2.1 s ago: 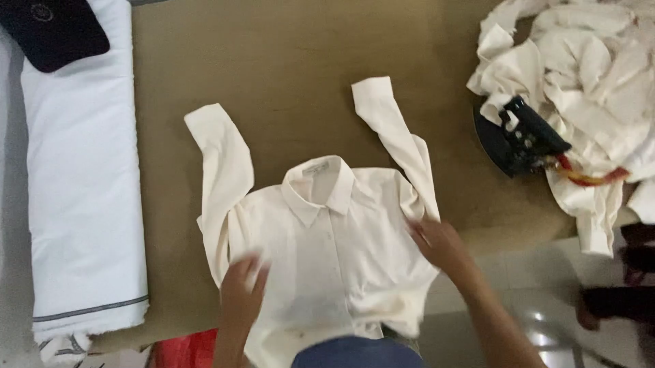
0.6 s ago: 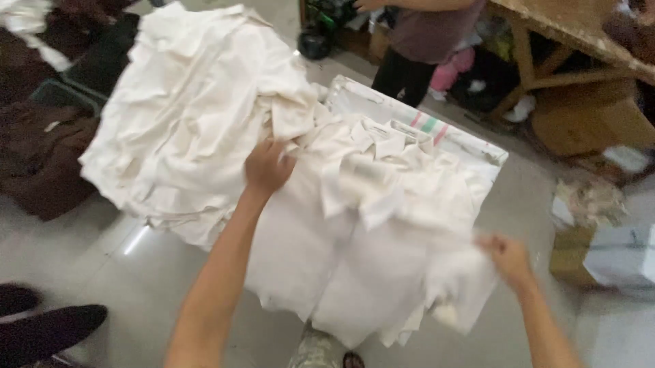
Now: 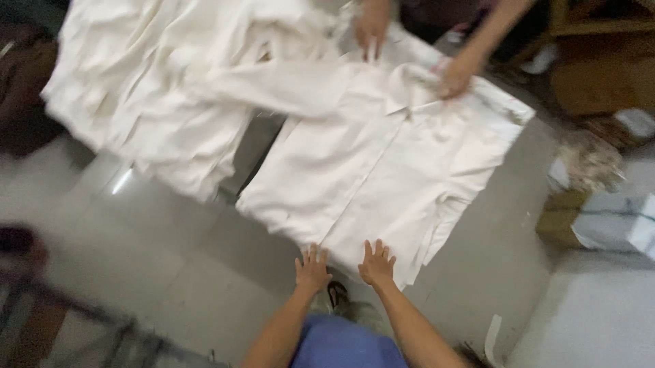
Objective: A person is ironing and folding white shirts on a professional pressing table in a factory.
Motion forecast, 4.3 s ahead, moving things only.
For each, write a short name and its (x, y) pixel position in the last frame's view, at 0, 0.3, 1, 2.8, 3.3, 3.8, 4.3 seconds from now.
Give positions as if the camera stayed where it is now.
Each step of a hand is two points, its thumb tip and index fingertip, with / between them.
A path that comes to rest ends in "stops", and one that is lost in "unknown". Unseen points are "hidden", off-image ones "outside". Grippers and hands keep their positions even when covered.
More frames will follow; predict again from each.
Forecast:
left hand: (331, 277)/(325, 249) (274, 320)/(256, 305) outside outside outside outside outside
right hand: (360, 267)/(368, 243) (327, 311)/(325, 289) outside outside outside outside outside

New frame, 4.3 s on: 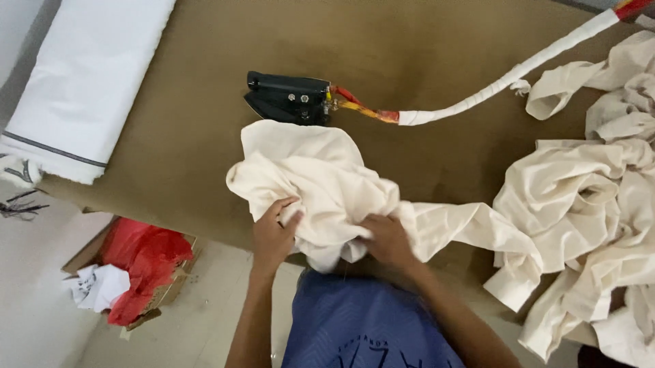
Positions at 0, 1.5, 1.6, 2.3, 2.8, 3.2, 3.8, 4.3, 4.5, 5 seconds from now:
cream long-sleeved shirt: (322, 199) (339, 208) (337, 211) (339, 207) (320, 222) (312, 216) (254, 268) (236, 181) (248, 168) (249, 172)
black steam iron with hose: (290, 100) (290, 100) (290, 100) (290, 100) (281, 101) (395, 123) (529, 120) stops
left hand: (301, 212)/(292, 195) (349, 237)/(356, 221) (353, 241)/(351, 223) (315, 245)/(313, 247) (253, 257)/(260, 244) (240, 245)/(254, 232) (104, 334)/(78, 328) (181, 96)/(158, 103) (227, 103)/(198, 102) (223, 96)/(196, 103)
right hand: (355, 240)/(356, 223) (417, 248)/(417, 217) (407, 243)/(404, 224) (420, 246)/(434, 260) (297, 96)/(298, 67) (408, 128)/(420, 100) (351, 356)/(357, 341) (436, 239)/(444, 225) (457, 220)/(476, 201) (474, 220)/(470, 220)

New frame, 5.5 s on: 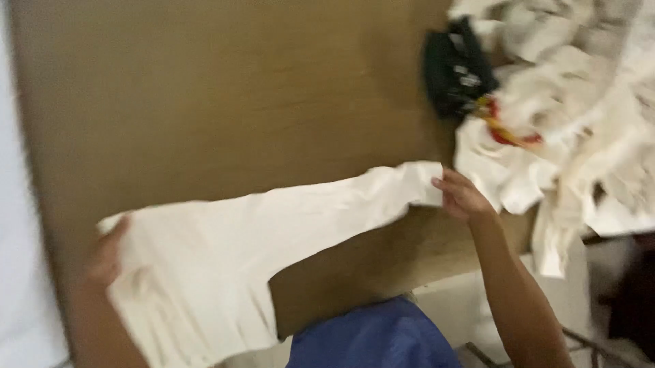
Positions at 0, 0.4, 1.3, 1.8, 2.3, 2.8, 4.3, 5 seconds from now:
cream long-sleeved shirt: (205, 271) (207, 258) (199, 262) (199, 262) (199, 262) (199, 262) (280, 237) (300, 274)
black steam iron with hose: (457, 72) (457, 72) (458, 73) (441, 190) (367, 236) (363, 167) (401, 134) (352, 72)
left hand: (127, 216)/(128, 238) (113, 215)/(110, 227) (340, 229)/(313, 209) (316, 250)/(323, 233) (250, 277)/(260, 260) (147, 240)/(115, 236) (289, 238)/(275, 228) (360, 345)/(350, 318)
right hand: (434, 185)/(429, 181) (430, 177)/(442, 182) (454, 35)/(484, 29) (418, 174)/(434, 167) (332, 258)/(343, 232) (323, 164)/(349, 160) (375, 117)/(393, 113) (394, 275)/(389, 260)

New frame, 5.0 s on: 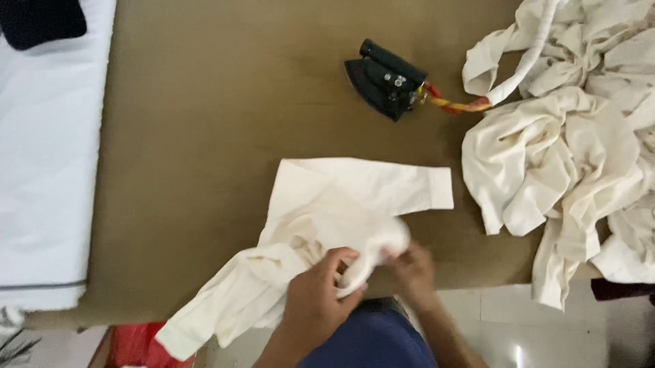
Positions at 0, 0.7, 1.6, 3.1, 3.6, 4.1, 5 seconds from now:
cream long-sleeved shirt: (312, 240) (433, 222) (383, 225) (393, 215) (393, 219) (383, 211) (386, 207)
black steam iron with hose: (386, 81) (386, 81) (386, 81) (366, 79) (371, 82) (371, 82) (312, 235)
left hand: (358, 288)/(354, 260) (181, 270)/(180, 255) (352, 153)/(340, 161) (172, 264)/(154, 279) (134, 246)/(130, 255) (152, 242)/(151, 258) (150, 255)/(138, 237)
right hand: (399, 257)/(397, 244) (452, 153)/(453, 159) (402, 146)/(416, 145) (364, 113)/(372, 89) (377, 180)/(387, 150) (341, 192)/(342, 159) (282, 237)/(309, 221)

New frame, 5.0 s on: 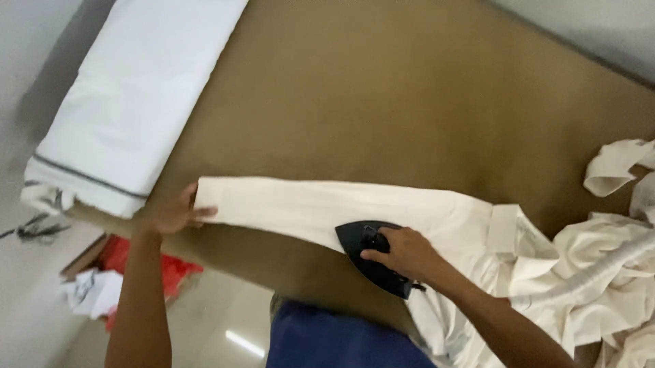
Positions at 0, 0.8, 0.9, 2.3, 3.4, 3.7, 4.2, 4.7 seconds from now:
cream long-sleeved shirt: (461, 261) (461, 261) (461, 261) (461, 261) (383, 328) outside (422, 289) (422, 289)
black steam iron with hose: (377, 256) (198, 209) (202, 210) (450, 158) (455, 140) stops
left hand: (222, 212)/(206, 182) (147, 228)/(133, 214) (146, 226)/(131, 215) (236, 204)/(216, 175) (290, 287)/(287, 279) (180, 349)/(188, 323) (251, 200)/(224, 167) (253, 198)/(208, 173)
right hand: (362, 252)/(386, 244) (149, 211)/(181, 209) (153, 207)/(188, 206) (437, 146)/(446, 136) (507, 346)/(503, 339) outside (492, 337)/(536, 313) (556, 287)/(604, 294)

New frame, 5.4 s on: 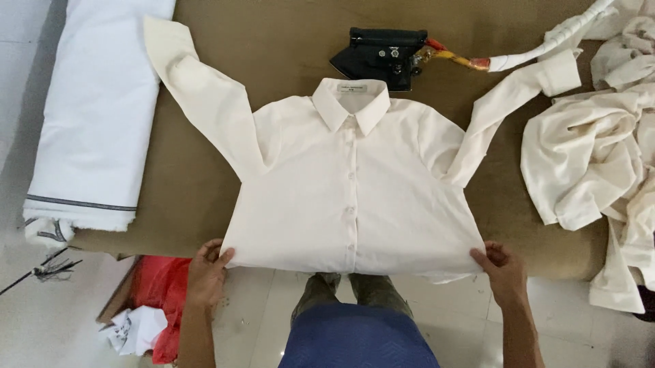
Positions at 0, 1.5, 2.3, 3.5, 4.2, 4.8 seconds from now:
cream long-sleeved shirt: (351, 189) (348, 145) (338, 180) stops
black steam iron with hose: (381, 59) (381, 59) outside (356, 124) (319, 158) (245, 205)
left hand: (232, 250)/(225, 241) (336, 98)/(327, 95) (316, 93)/(309, 82) (353, 118)/(353, 106) (285, 98)/(277, 84) (185, 117)/(188, 118)
right hand: (473, 251)/(479, 251) (374, 112)/(369, 98) outside (336, 129)/(357, 128) (296, 151)/(320, 147) (216, 209)/(237, 197)

